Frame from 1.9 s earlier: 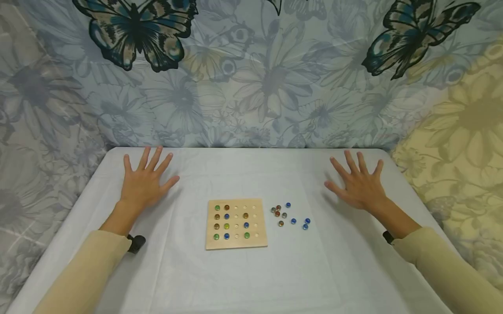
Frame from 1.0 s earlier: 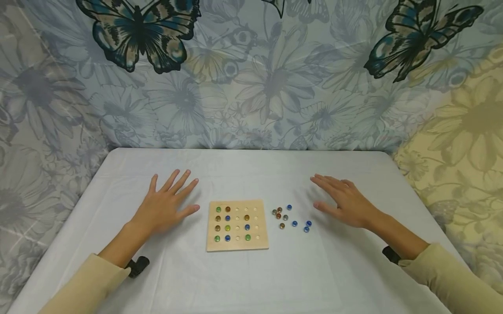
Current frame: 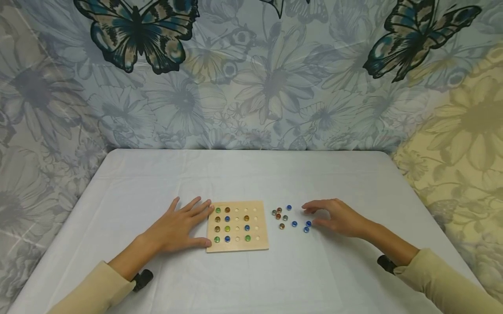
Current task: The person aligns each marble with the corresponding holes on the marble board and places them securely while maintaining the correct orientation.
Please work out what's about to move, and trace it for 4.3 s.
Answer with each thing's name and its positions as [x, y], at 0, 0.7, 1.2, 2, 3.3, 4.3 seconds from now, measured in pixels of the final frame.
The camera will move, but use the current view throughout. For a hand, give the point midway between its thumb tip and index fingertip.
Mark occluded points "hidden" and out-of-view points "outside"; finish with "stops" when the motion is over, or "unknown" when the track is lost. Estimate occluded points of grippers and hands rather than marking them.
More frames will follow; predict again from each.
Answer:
dark blue glass marble: [308, 223] [308, 224] [304, 220] [274, 220] [258, 236] [258, 236]
right hand: [315, 217] [314, 222] [310, 220] [279, 222] [268, 229] [308, 225]

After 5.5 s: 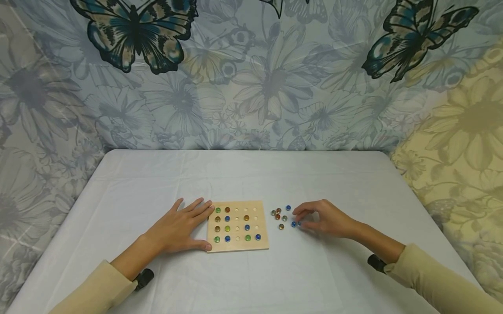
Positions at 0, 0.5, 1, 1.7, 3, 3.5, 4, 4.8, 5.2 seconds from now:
light blue glass marble: [299, 222] [282, 220] [265, 221] [257, 226] stops
medium blue glass marble: [294, 224] [294, 224] [294, 224] [294, 224] [294, 224] [293, 224] [291, 219] [268, 212] [259, 214]
right hand: [304, 223] [287, 218] [268, 221] [261, 225] [299, 223] [299, 224] [296, 218] [273, 212] [263, 214]

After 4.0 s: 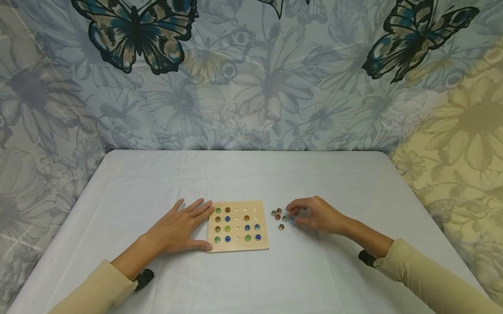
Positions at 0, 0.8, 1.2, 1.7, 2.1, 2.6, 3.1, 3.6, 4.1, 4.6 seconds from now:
medium blue glass marble: [291, 219] [268, 212] [260, 215] [256, 217] stops
dark blue glass marble: [288, 208] [288, 208] [288, 208] [288, 208] [288, 208] [288, 208] [288, 207] [287, 203] [273, 200] [258, 204]
right hand: [297, 218] [274, 213] [263, 215] [264, 212] [286, 203] [294, 206] [294, 206] [292, 203] [279, 199] [263, 203]

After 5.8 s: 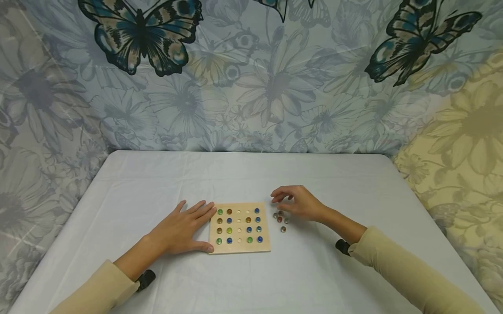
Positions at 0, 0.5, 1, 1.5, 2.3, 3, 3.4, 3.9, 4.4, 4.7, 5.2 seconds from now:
amber glass marble: [280, 213] [280, 213] [280, 212] [279, 210] [264, 205] [248, 208] stops
right hand: [279, 204] [286, 209] [284, 212] [284, 210] [269, 204] [252, 208] [251, 208] [258, 203] [281, 208] [286, 213] [290, 219]

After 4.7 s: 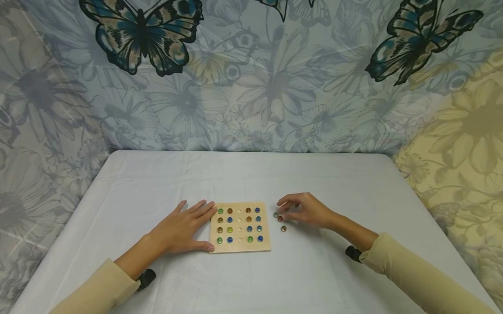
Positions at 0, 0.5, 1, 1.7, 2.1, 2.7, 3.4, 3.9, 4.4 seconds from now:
clear pale green glass marble: [287, 220] [287, 220] [286, 220] [281, 211] [269, 206] [250, 205] [239, 209] stops
right hand: [286, 213] [291, 218] [291, 218] [286, 209] [273, 204] [253, 204] [242, 208] [246, 205] [268, 202]

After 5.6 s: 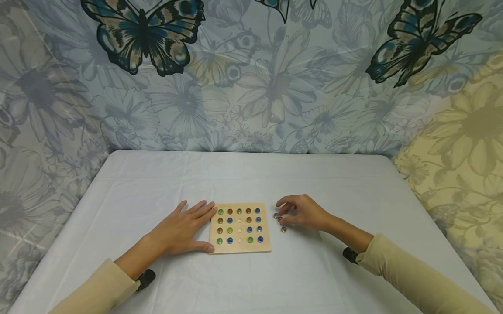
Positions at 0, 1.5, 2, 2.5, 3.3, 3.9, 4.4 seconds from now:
reddish brown glass marble: [280, 219] [274, 211] [258, 210] [244, 215] [239, 220] stops
right hand: [284, 216] [279, 210] [263, 210] [248, 214] [243, 217] [258, 208] [274, 211]

